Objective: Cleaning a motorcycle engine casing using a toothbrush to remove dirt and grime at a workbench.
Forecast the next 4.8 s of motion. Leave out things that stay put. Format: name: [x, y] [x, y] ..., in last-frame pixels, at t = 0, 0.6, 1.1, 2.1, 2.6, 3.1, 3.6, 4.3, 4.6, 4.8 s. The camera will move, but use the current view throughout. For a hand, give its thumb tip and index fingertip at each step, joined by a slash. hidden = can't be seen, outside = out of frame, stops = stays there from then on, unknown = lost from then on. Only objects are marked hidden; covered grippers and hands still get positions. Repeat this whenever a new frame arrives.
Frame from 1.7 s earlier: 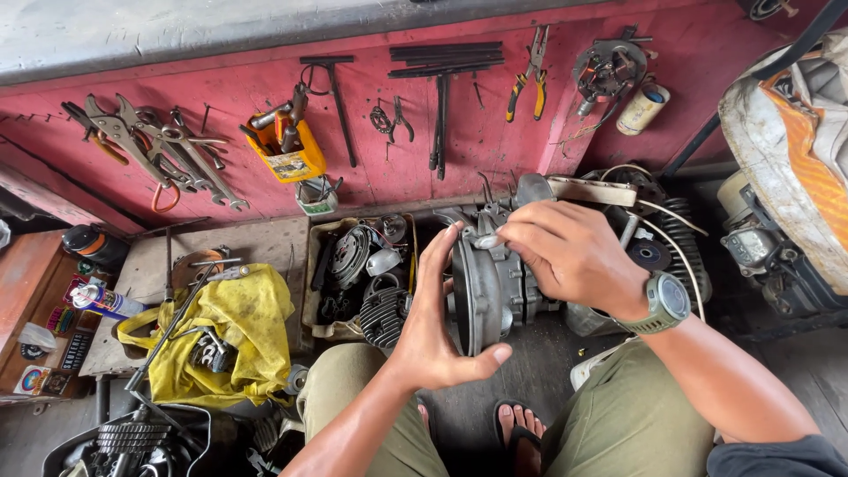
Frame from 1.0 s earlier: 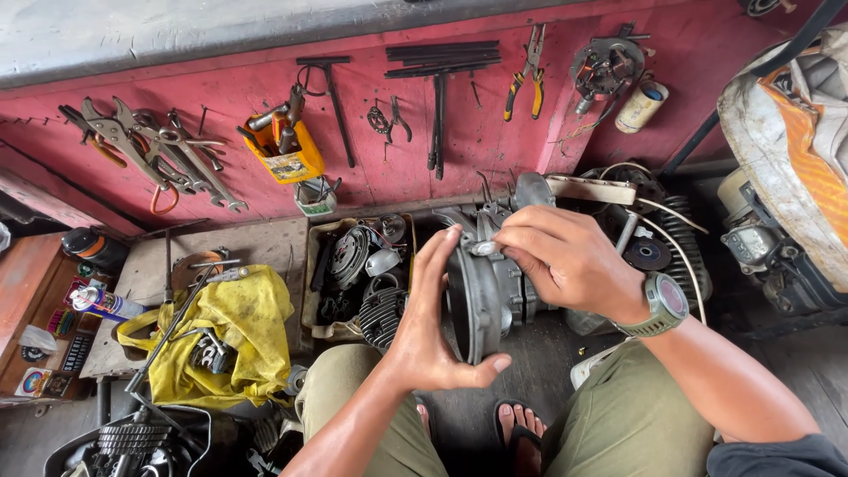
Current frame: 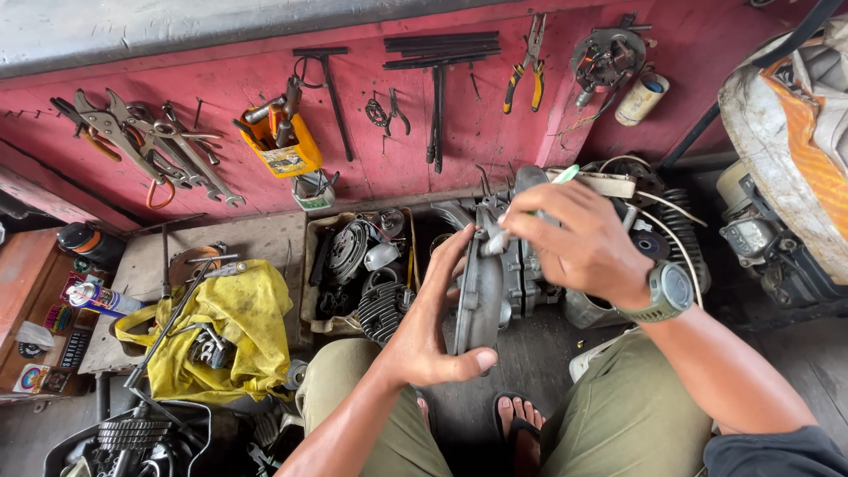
white and green toothbrush: [530, 212] [520, 231] [528, 216] [522, 218] [516, 220] [520, 222] [514, 223] [518, 218] [519, 220] [511, 232]
left hand: [491, 356]/[472, 229] [491, 363]/[474, 231] [495, 368]/[481, 233] [483, 321]/[466, 227] [479, 302]/[457, 228] [480, 297]/[454, 228] [458, 273]/[458, 233] [465, 270]/[487, 243] [462, 276]/[493, 269] [462, 270]/[499, 276]
right hand: [529, 223]/[506, 225] [515, 242]/[494, 250] [519, 233]/[497, 240] [531, 216]/[497, 233] [520, 223]/[493, 237] [524, 225]/[490, 237] [518, 231]/[487, 236] [523, 221]/[495, 231] [523, 224]/[492, 233] [517, 235]/[484, 246]

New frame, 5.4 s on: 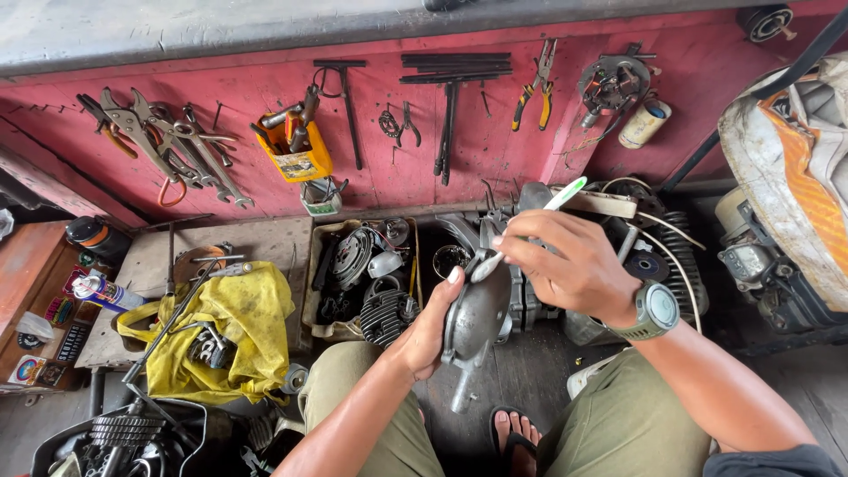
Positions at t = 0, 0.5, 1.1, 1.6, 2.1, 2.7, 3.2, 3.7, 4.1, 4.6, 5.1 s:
white and green toothbrush: [525, 233] [528, 224] [521, 232] [528, 224] [521, 235] [522, 238] [522, 236] [524, 235] [515, 245] [519, 237] [513, 246]
left hand: [470, 260]/[509, 292] [461, 258]/[505, 292] [463, 256]/[503, 291] [464, 263]/[500, 301] [468, 263]/[504, 303] [470, 256]/[505, 299] [465, 254]/[499, 308] [465, 254]/[501, 311] [467, 248]/[500, 305] [464, 252]/[498, 311] [476, 253]/[502, 283]
right hand: [511, 248]/[494, 248] [515, 240]/[512, 244] [509, 249]/[505, 257] [517, 241]/[511, 246] [508, 254]/[502, 260] [510, 255]/[504, 264] [511, 252]/[503, 261] [510, 252]/[505, 259] [503, 264]/[500, 272] [509, 254]/[504, 259] [504, 265]/[500, 273]

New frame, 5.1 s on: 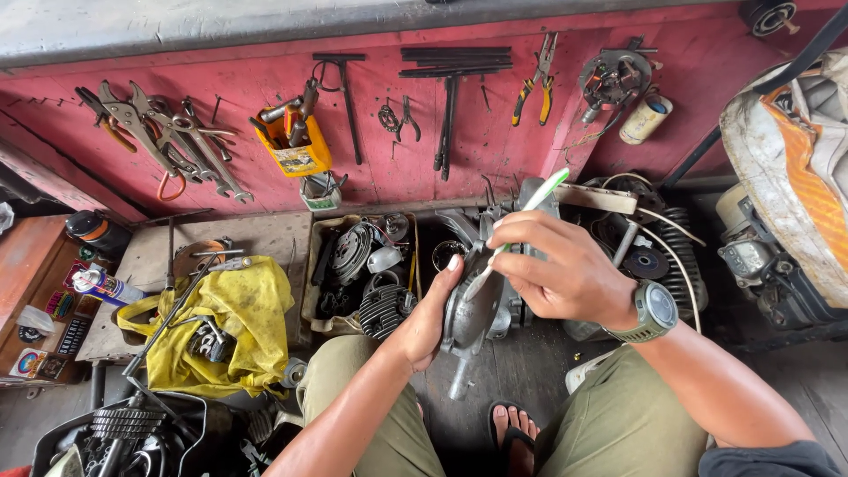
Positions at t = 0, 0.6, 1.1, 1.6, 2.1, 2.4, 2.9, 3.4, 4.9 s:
white and green toothbrush: [510, 242] [514, 234] [516, 229] [508, 243] [518, 230] [518, 227] [510, 243] [518, 229] [513, 236]
left hand: [473, 249]/[500, 280] [470, 248]/[502, 278] [463, 246]/[505, 292] [466, 247]/[500, 297] [470, 250]/[505, 296] [476, 250]/[506, 291] [467, 255]/[496, 303] [471, 248]/[501, 305] [474, 242]/[492, 272]
right hand: [501, 261]/[498, 269] [508, 248]/[494, 254] [512, 242]/[498, 249] [505, 258]/[488, 266] [515, 237]/[492, 247] [513, 241]/[491, 245] [505, 260]/[481, 264] [514, 247]/[490, 247] [509, 255]/[483, 259]

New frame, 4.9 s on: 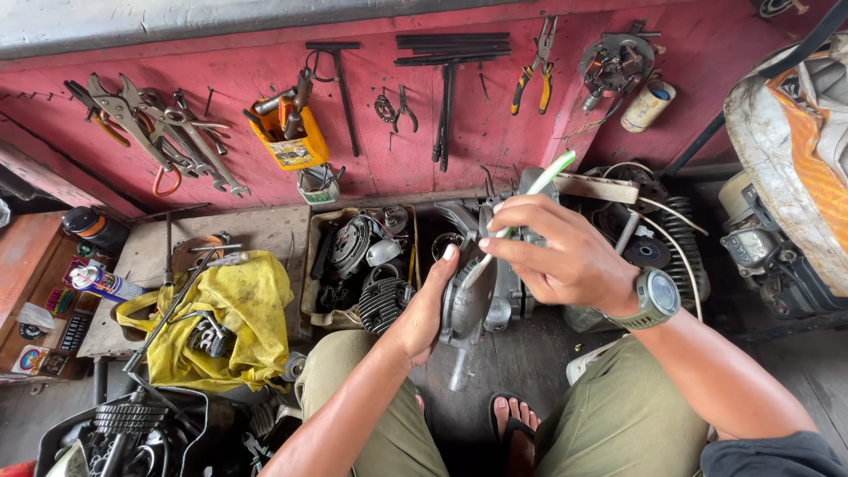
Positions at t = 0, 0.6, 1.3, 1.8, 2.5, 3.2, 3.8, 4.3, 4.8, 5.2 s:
round gray metal engine cover: [469, 293] [469, 290] [468, 291] [468, 289] [465, 286] [461, 280] [459, 276] [452, 270] [441, 266] [440, 264]
white and green toothbrush: [511, 227] [505, 235] [501, 239] [501, 239] [503, 234] [504, 234] [503, 238] [507, 242] [495, 254] [502, 243]
left hand: [472, 233]/[491, 263] [469, 238]/[497, 271] [467, 234]/[495, 260] [469, 239]/[477, 244] [458, 235]/[468, 250] [450, 224]/[467, 245] [451, 216]/[467, 245] [430, 224]/[454, 252] [417, 216]/[482, 249] [407, 230]/[466, 255]
right hand: [508, 246]/[481, 250] [501, 257]/[476, 263] [494, 265]/[473, 270] [492, 260]/[473, 261] [506, 245]/[475, 254] [501, 253]/[471, 257] [497, 255]/[473, 259] [505, 258]/[474, 269] [495, 275]/[465, 283] [503, 258]/[470, 267]

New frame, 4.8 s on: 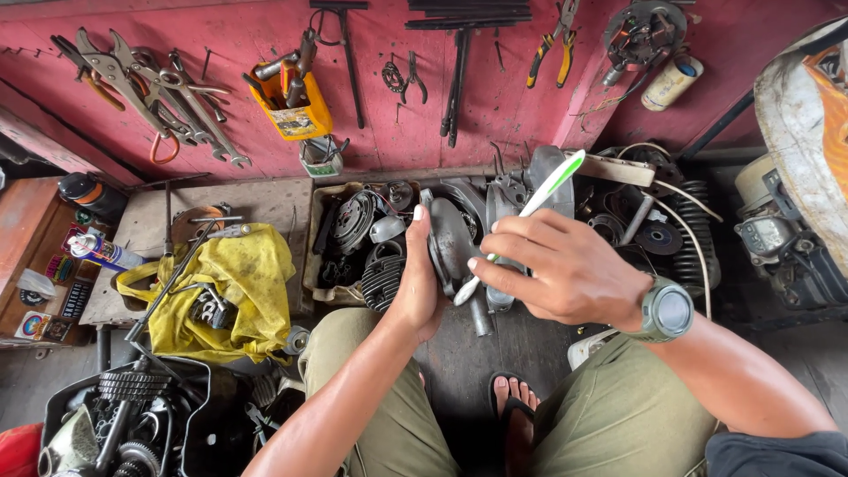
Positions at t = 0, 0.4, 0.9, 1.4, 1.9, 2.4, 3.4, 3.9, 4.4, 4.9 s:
white and green toothbrush: [510, 237] [518, 225] [542, 199] [537, 213] [523, 228] [540, 205] [529, 216] [541, 205] [525, 227] [546, 198]
left hand: [428, 193]/[493, 230] [416, 208]/[476, 236] [411, 210]/[475, 234] [400, 215]/[477, 219] [390, 227]/[470, 212] [401, 219]/[489, 220] [381, 227]/[464, 207] [383, 214]/[484, 211] [381, 213]/[471, 211] [382, 209]/[482, 208]
right hand: [509, 259]/[477, 266] [519, 241]/[483, 250] [532, 212]/[507, 221] [529, 229]/[501, 236] [519, 239]/[488, 249] [530, 214]/[510, 221] [517, 231]/[494, 239] [523, 221]/[504, 226] [516, 240]/[495, 250] [533, 212]/[510, 216]

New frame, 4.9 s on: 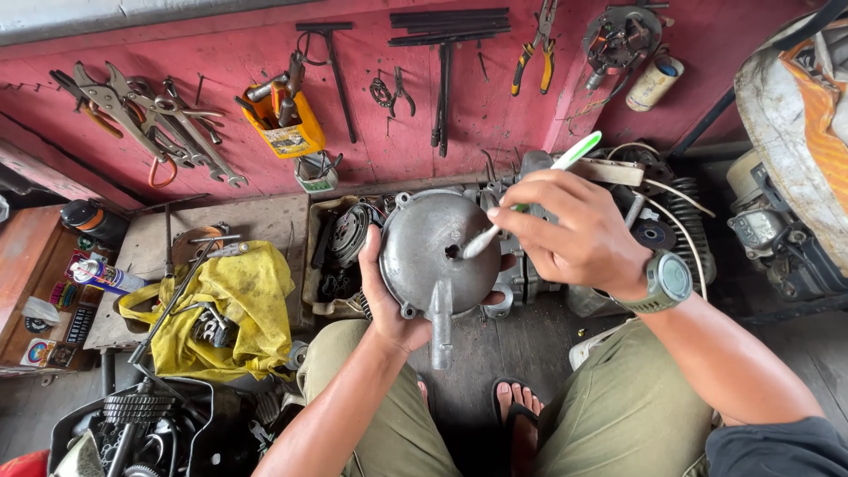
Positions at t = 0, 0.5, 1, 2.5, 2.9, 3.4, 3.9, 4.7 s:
white and green toothbrush: [526, 203] [510, 223] [525, 199] [514, 209] [515, 209] [505, 221] [517, 204] [511, 211]
right hand: [514, 217]/[492, 221] [500, 238]/[480, 245] [508, 213]/[490, 214] [499, 234]/[478, 234] [502, 229]/[478, 233] [496, 243]/[475, 247] [505, 226]/[485, 227] [502, 234]/[480, 236]

